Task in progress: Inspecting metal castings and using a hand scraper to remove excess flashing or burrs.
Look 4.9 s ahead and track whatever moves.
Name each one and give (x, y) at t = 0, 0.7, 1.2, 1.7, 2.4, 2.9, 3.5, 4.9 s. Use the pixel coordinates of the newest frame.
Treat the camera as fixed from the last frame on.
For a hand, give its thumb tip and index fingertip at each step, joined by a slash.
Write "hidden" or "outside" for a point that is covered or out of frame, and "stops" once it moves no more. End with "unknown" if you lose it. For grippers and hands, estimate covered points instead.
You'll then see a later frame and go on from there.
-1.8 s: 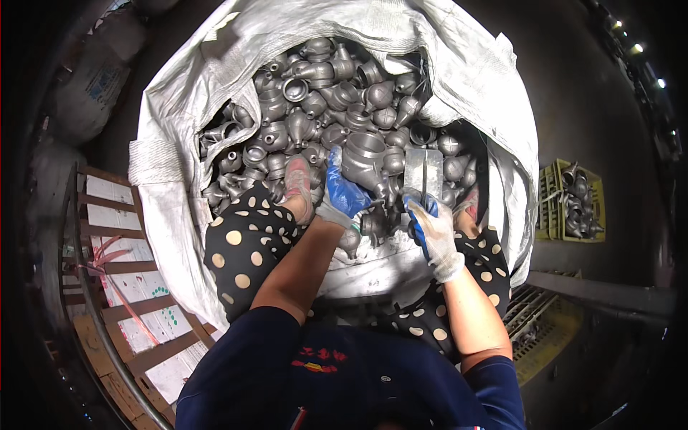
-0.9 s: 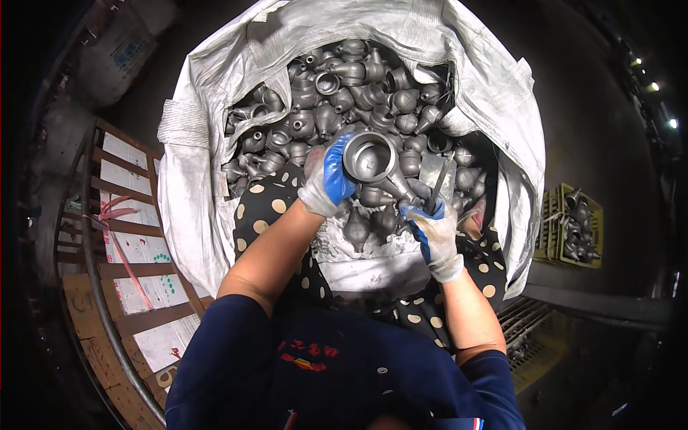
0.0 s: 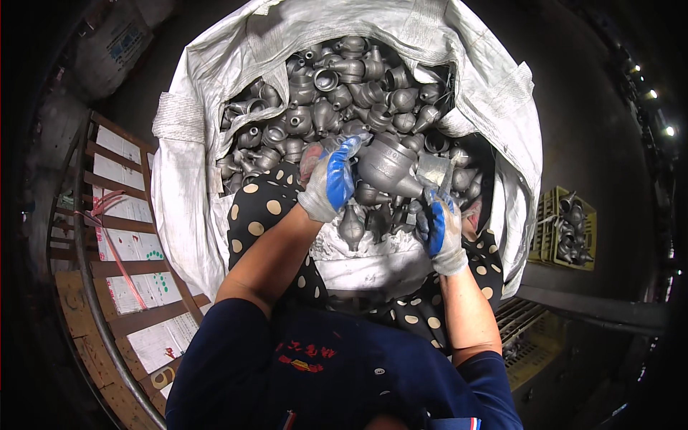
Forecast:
grey bulb-shaped metal casting: (388, 166) (386, 173) (383, 181) (390, 189) (388, 190) (383, 181) (383, 180) (385, 187)
thin metal hand scraper: (446, 183) (446, 180) (443, 180) (453, 183) (438, 190) (398, 194) (400, 195) (399, 205)
left hand: (358, 139)/(374, 136) (360, 146)/(369, 144) (361, 149)/(362, 150) (368, 169)/(369, 153) (393, 211)/(391, 164) (385, 201)/(383, 158) (388, 198)/(386, 158) (392, 213)/(388, 165)
right hand: (431, 194)/(422, 186) (432, 193)/(422, 190) (420, 198)/(417, 187) (430, 197)/(426, 184) (436, 213)/(437, 186) (413, 226)/(414, 201) (419, 229)/(416, 206) (415, 231)/(411, 211)

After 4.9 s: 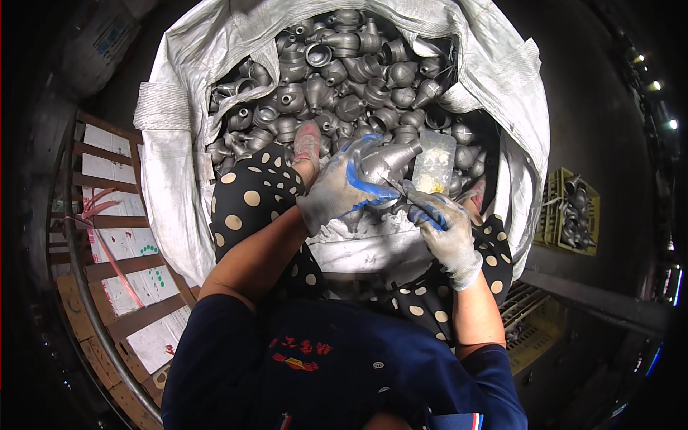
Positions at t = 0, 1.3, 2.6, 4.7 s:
grey bulb-shaped metal casting: (384, 168) (398, 196) (401, 165) hidden
thin metal hand scraper: (399, 187) (451, 152) (466, 147) (450, 158)
left hand: (392, 197)/(386, 144) (400, 199)/(407, 166) (364, 143)/(374, 136) (104, 111)/(118, 92)
right hand: (417, 215)/(412, 193) (424, 176)/(424, 158) (451, 162)/(448, 163) (444, 183)/(433, 169)

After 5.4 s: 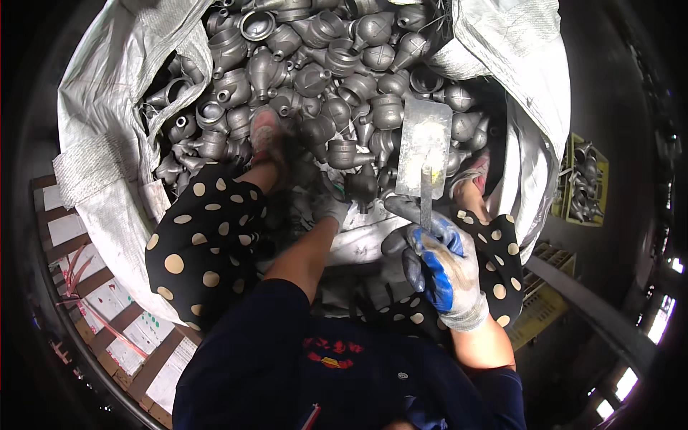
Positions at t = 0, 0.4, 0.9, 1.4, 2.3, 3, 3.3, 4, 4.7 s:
grey bulb-shaped metal casting: (340, 224) (349, 216) (373, 375) (338, 317) (323, 283) (328, 256) (329, 263) (320, 262) (272, 325)
thin metal hand scraper: (426, 200) (436, 165) (428, 159) (454, 160) (433, 153) (428, 155) (435, 153) (424, 170) (401, 198)
left hand: (352, 203)/(326, 188) (340, 200)/(341, 176) (347, 276)/(370, 194) (301, 188)/(313, 159) (292, 163)/(304, 153) (301, 181)/(296, 157) (288, 160)/(302, 158) (291, 160)/(310, 167) (261, 164)/(321, 138)
right hand: (425, 227)/(404, 207) (425, 205)/(414, 179) (408, 202)/(396, 183) (413, 206)/(410, 177) (412, 188)/(406, 182) (417, 184)/(406, 190) (418, 186)/(405, 180) (396, 211)/(392, 186) (387, 244)/(374, 212)

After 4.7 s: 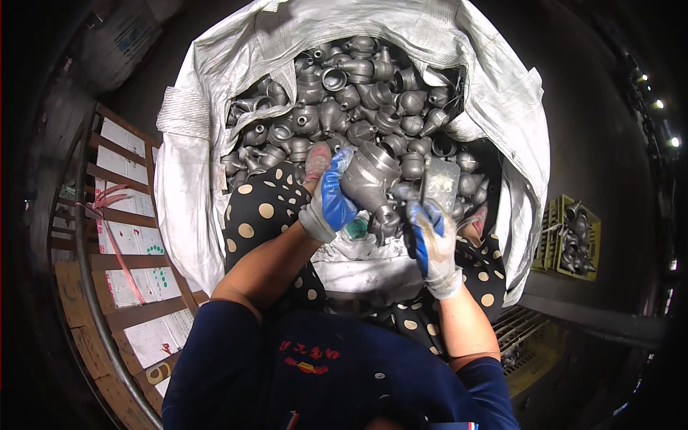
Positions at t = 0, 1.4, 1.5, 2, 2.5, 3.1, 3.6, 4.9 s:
grey bulb-shaped metal casting: (370, 176) (375, 193) (375, 193) (368, 188) (370, 194) (372, 191) (381, 177) (386, 186)
thin metal hand scraper: (423, 185) (398, 195) (399, 195) (394, 192) (394, 196) (430, 184) (429, 186) (442, 173)
left hand: (345, 151)/(380, 150) (368, 181)/(363, 142) (369, 176)/(356, 137) (385, 194)/(386, 160) (348, 157)/(376, 161) (361, 187)/(368, 153) (342, 151)/(353, 149) (356, 174)/(360, 176)
right hand: (412, 212)/(405, 196) (405, 217)/(406, 187) (403, 216)/(407, 184) (403, 214)/(405, 184) (401, 219)/(403, 185) (417, 207)/(417, 195) (414, 204)/(407, 193) (431, 187)/(426, 197)

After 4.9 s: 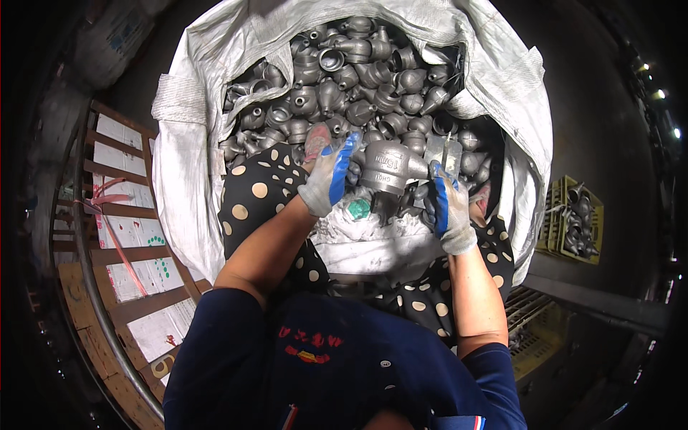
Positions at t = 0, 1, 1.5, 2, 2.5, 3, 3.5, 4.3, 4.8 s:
grey bulb-shaped metal casting: (386, 205) (386, 205) (386, 205) (386, 205) (376, 201) (365, 195) (351, 189) (360, 173) (385, 165)
thin metal hand scraper: (445, 154) (401, 151) (412, 160) (454, 158) (434, 159) (416, 161) (399, 163) (401, 174) (429, 173)
left hand: (357, 155)/(362, 158) (95, 198)/(92, 177) unknown
right hand: (434, 168)/(429, 178) (387, 182)/(382, 174) (401, 184)/(395, 179) (442, 182)/(432, 172) (415, 193)/(407, 183) (401, 192)/(393, 186) (392, 186)/(394, 184) (408, 185)/(392, 185) (416, 193)/(410, 183)

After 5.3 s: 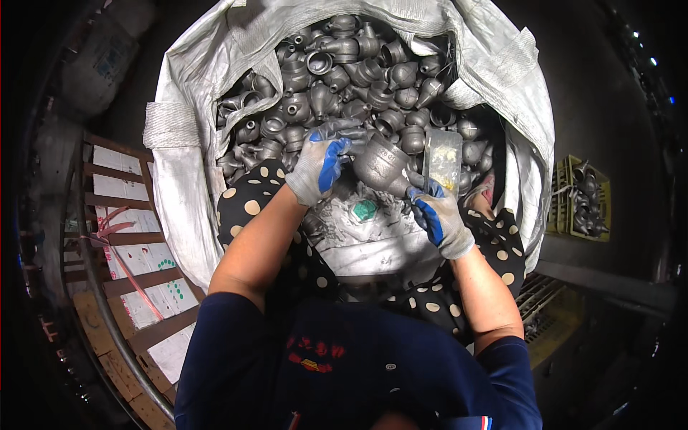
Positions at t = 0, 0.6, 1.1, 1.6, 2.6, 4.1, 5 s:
grey bulb-shaped metal casting: (383, 166) (383, 162) (383, 167) (384, 172) (401, 188) (277, 123) (306, 115)
thin metal hand scraper: (427, 167) (427, 163) (435, 167) (439, 162) (456, 169) (458, 166) (447, 200)
rectangular metal plate with putty: (443, 164) (443, 164) (443, 164) (443, 164) (443, 164) (443, 164) (435, 152)
left hand: (350, 138)/(361, 127) (351, 135)/(360, 125) (352, 136)/(356, 131) (357, 141)/(359, 135) (389, 194)/(398, 151) (194, 138)/(245, 117) (204, 134)/(278, 101)
right hand: (414, 191)/(408, 177) (417, 187)/(408, 177) (419, 185)/(411, 172) (422, 184)/(417, 172) (433, 190)/(427, 180) (451, 176)/(454, 174) (442, 167)/(448, 174)

